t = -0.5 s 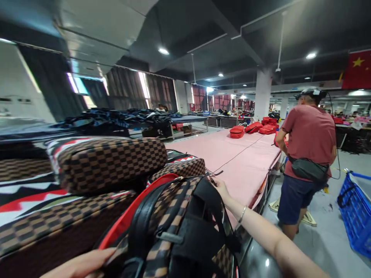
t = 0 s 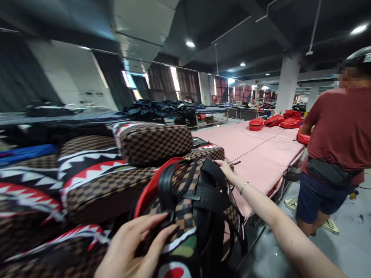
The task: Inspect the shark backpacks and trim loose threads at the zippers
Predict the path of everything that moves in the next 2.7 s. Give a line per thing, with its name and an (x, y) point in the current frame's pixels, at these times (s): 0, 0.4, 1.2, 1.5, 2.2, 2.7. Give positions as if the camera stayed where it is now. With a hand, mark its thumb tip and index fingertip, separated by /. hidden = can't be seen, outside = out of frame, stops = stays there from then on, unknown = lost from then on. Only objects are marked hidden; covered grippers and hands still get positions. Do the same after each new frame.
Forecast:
checkered shark backpack: (185, 220) (183, 218) (178, 225) stops
thread snips with red ribbon: (233, 164) (223, 165) (193, 208) (192, 209) (192, 209) (189, 214)
right hand: (212, 163)/(211, 166) (220, 170)/(221, 169) (192, 214)/(189, 212) (191, 215)/(189, 212) (191, 217)/(190, 211) (185, 221)/(194, 216)

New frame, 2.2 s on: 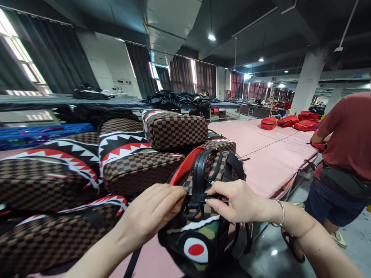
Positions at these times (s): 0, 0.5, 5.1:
checkered shark backpack: (199, 208) (199, 210) outside
thread snips with red ribbon: (211, 196) (208, 200) (223, 229)
left hand: (179, 201)/(186, 196) (181, 204)/(188, 199) outside
right hand: (210, 203)/(209, 198) (205, 206)/(212, 202) (220, 233)/(212, 233)

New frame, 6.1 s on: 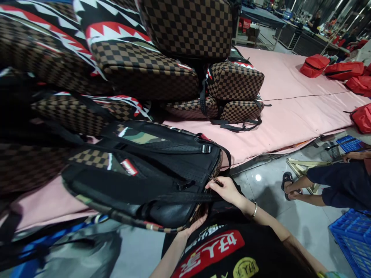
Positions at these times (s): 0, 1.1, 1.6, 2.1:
checkered shark backpack: (145, 176) (158, 183) (145, 196) (103, 203)
thread snips with red ribbon: (217, 183) (215, 179) (219, 166) (229, 160)
left hand: (194, 200)/(204, 202) (153, 218)/(170, 208) (119, 238)/(133, 239) (151, 178)/(144, 158)
right hand: (210, 183)/(206, 188) (205, 179)/(208, 187) (209, 168)/(212, 173) (222, 160)/(219, 159)

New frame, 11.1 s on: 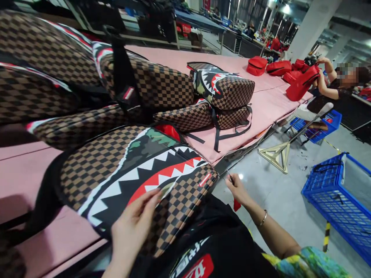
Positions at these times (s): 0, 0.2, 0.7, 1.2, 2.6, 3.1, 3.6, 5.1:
checkered shark backpack: (133, 181) (139, 174) (153, 170) (154, 168) (156, 167) (157, 168) (151, 171) (149, 171)
thread snips with red ribbon: (231, 181) (231, 180) (224, 183) (222, 176) (230, 165) (218, 173) (224, 167) (210, 172)
left hand: (156, 200)/(156, 193) (199, 174)/(200, 171) (212, 169)/(208, 174) (208, 159)/(206, 163) (215, 178)/(210, 175) (208, 170)/(205, 175) (179, 180)/(173, 177) (197, 185)/(195, 191)
right hand: (226, 181)/(228, 179) (227, 181)/(226, 180) (219, 184)/(221, 182) (217, 176)/(219, 176) (231, 155)/(228, 164) (221, 173)/(220, 173) (223, 169)/(220, 169) (213, 171)/(211, 174)

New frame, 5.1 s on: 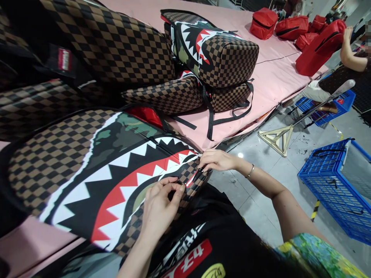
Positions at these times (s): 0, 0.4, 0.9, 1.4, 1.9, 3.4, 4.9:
checkered shark backpack: (110, 178) (107, 178) (105, 180) (100, 183) stops
thread snips with red ribbon: (198, 171) (193, 179) (206, 192) (195, 194) (213, 173) (206, 159) (197, 168)
left hand: (183, 187)/(182, 191) (183, 187)/(182, 191) (182, 188)/(181, 191) (182, 188)/(182, 191) (192, 210)/(198, 205) (171, 193)/(171, 192) (174, 188)/(174, 183)
right hand: (202, 171)/(201, 172) (197, 179)/(196, 178) (205, 191)/(207, 198) (197, 191)/(192, 202) (210, 174)/(207, 173) (203, 170)/(202, 167) (194, 176)/(196, 173)

